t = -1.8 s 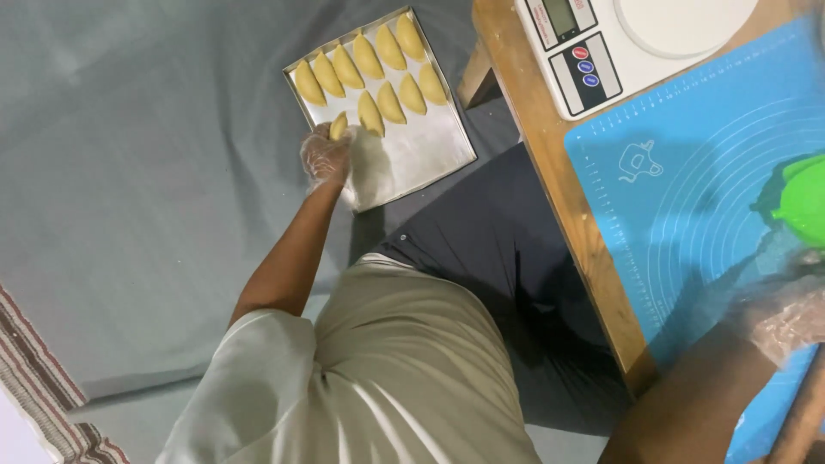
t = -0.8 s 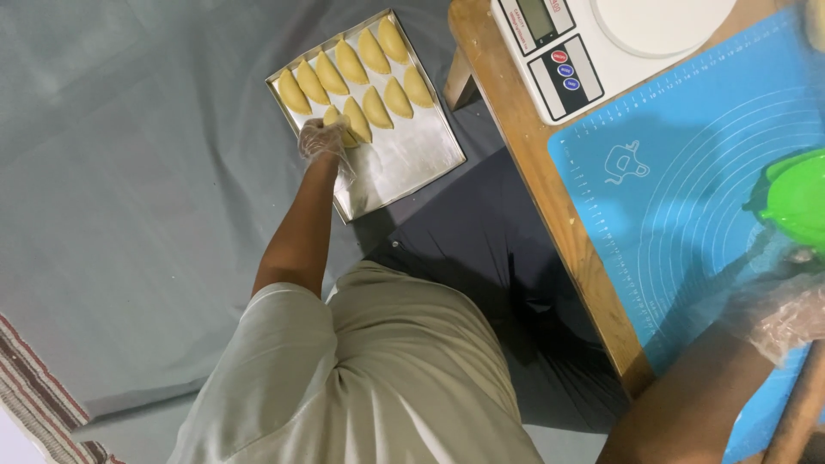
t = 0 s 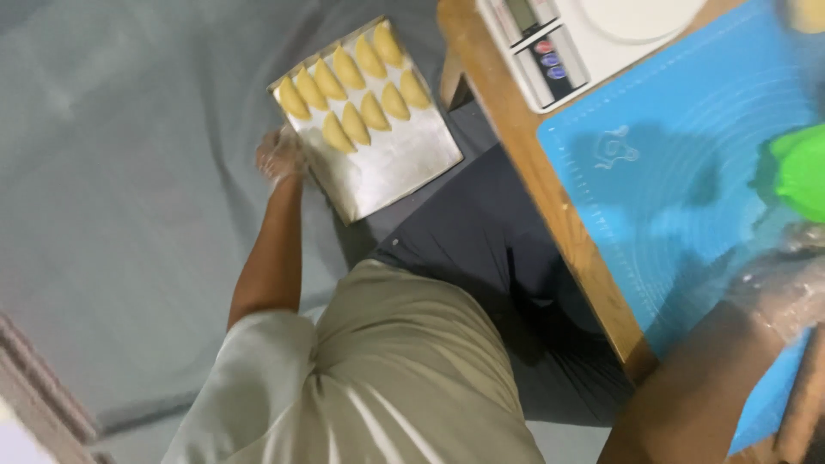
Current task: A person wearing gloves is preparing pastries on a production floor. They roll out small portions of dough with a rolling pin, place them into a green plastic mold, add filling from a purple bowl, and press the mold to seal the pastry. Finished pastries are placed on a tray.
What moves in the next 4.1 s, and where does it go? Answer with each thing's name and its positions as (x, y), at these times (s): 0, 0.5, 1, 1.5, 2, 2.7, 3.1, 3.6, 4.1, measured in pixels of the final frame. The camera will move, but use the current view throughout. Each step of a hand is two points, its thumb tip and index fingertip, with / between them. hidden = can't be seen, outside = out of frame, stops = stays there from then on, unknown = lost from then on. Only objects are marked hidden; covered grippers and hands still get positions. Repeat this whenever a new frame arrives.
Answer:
green plastic pastry mold: (802, 173) (735, 175) (792, 153) outside stops
left hand: (300, 149)/(269, 157) (681, 234)/(791, 145) (754, 191)/outside outside outside outside outside outside outside
right hand: outside (789, 220)/(799, 209) (774, 170)/(759, 173) outside (703, 395)/(714, 389) (678, 426)/(671, 426) outside outside outside

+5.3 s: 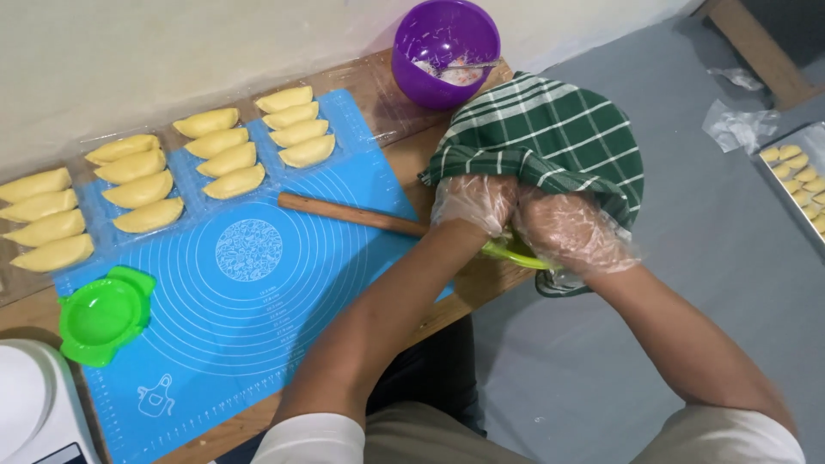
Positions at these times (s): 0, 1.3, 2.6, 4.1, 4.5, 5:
green checkered towel: (541, 144) (535, 140) (517, 157) (397, 275) stops
small lump of yellow dough: hidden (590, 229) (564, 239) (257, 337) (156, 375) (120, 368)
left hand: (515, 202)/(501, 204) (536, 199)/(528, 197) (509, 235)/(529, 187) outside outside outside
right hand: (553, 191)/(560, 184) (561, 226)/(589, 222) (557, 230)/(554, 230) (206, 379)/(200, 374) (97, 414)/(103, 398) (55, 439)/(47, 400)

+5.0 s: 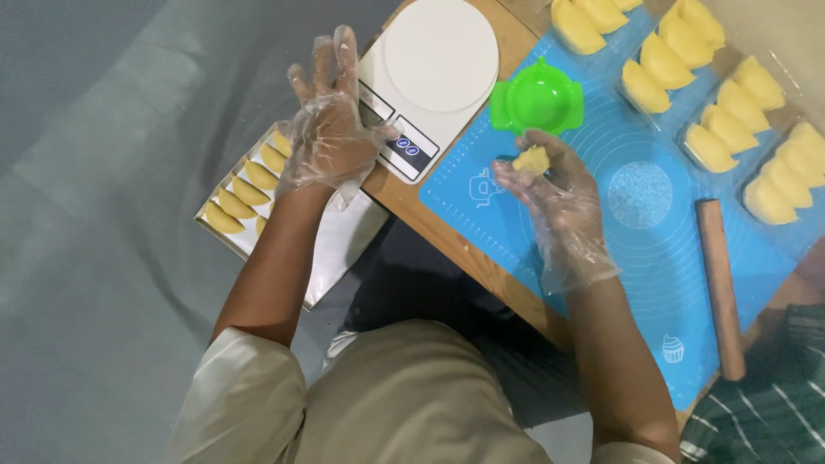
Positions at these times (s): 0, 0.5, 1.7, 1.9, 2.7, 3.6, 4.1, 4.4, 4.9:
small lump of yellow dough: (531, 161) (534, 135) (450, 42) (450, 42) (450, 42) (509, 162) (515, 172) (513, 179) (452, 63)
left hand: (404, 129)/(345, 34) (219, 119)/(172, 95) (193, 103)/(154, 75) (172, 86)/(130, 50) (313, 2)/outside (531, 187)/(553, 153) (541, 185)/(545, 174) (538, 192)/(538, 183) (487, 62)/(477, 42)
right hand: (517, 174)/(526, 138) (507, 152)/(524, 114) (510, 45)/(521, 27) (602, 106)/(612, 94) (656, 179)/(654, 173) (539, 180)/(540, 163) (543, 172)/(549, 179) (543, 179)/(550, 179) (620, 203)/(622, 202)

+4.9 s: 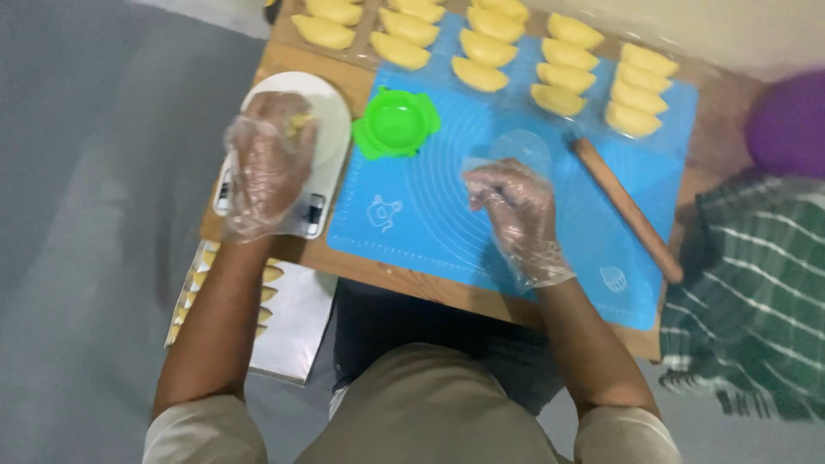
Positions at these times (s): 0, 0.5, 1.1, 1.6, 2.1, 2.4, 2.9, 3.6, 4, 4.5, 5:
green checkered towel: (750, 294) (750, 294) (747, 289) (793, 282) (790, 294) (788, 294) (772, 296) stops
small lump of yellow dough: (299, 125) (296, 115) (296, 115) (296, 115) (296, 115) (296, 115) (296, 115) (289, 108) (470, 142) (544, 141) (539, 140)
wooden rolling pin: (628, 210) (628, 210) (628, 210) (628, 210) (628, 210) (628, 210) (624, 205) (658, 241) (669, 267) stops
left hand: (320, 115)/(304, 103) (490, 143)/(486, 145) (775, 275)/(738, 265) outside/(799, 271) (774, 252)/(743, 240) (698, 249)/(683, 269) (417, 152)/(415, 129) (291, 118)/(281, 81) (472, 146)/(479, 128) (550, 143)/(547, 123) (536, 153)/(538, 121)
right hand: (471, 183)/(470, 182) (686, 302)/(692, 304) (677, 284)/(676, 282) (715, 303)/(722, 311) (705, 319)/(728, 312) (696, 340)/(738, 333) (642, 237)/(652, 207) (642, 266)/(671, 250) (487, 191)/(506, 148) (544, 151)/(553, 136) (538, 155)/(549, 138)

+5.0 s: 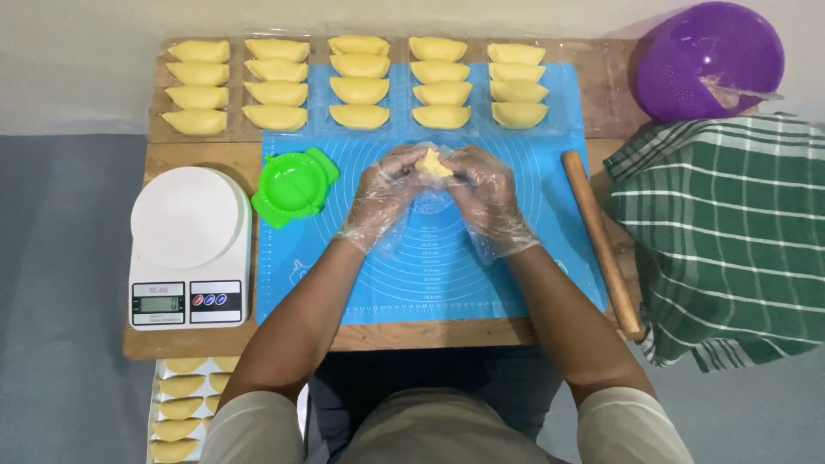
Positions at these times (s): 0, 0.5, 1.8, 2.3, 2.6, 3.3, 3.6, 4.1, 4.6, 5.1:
small lump of yellow dough: (433, 165) (437, 175) (441, 174) (436, 171) (434, 175) (432, 173) (436, 175) (437, 174) (434, 174) (436, 183)
left hand: (434, 179)/(426, 148) (431, 172)/(427, 153) (428, 170)/(435, 158) (430, 172)/(427, 156) (429, 175)/(431, 164) (424, 167)/(423, 149) (423, 172)/(424, 163) (425, 170)/(423, 150) (423, 172)/(420, 162) (426, 177)/(424, 166)

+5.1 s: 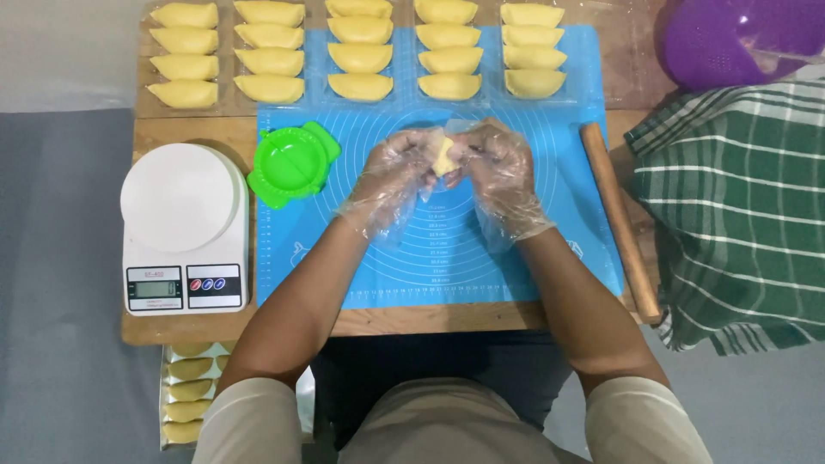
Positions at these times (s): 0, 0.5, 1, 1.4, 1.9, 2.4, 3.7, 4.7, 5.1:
small lump of yellow dough: (443, 156) (441, 150) (444, 153) (447, 146) (443, 146) (439, 149) hidden (444, 137) (446, 141)
left hand: (433, 150)/(431, 138) (432, 150)/(432, 137) (434, 148)/(429, 141) (437, 148)/(437, 142) (436, 152)/(437, 139) (428, 138)/(425, 130) (403, 114)/(405, 99) (429, 133)/(439, 120) (432, 134)/(440, 128)
right hand: (457, 152)/(455, 137) (451, 154)/(455, 141) (450, 155)/(451, 137) (448, 153)/(450, 136) (452, 151)/(453, 133) (432, 168)/(442, 122) (375, 228)/(381, 220) (438, 147)/(445, 114) (443, 155)/(459, 128)

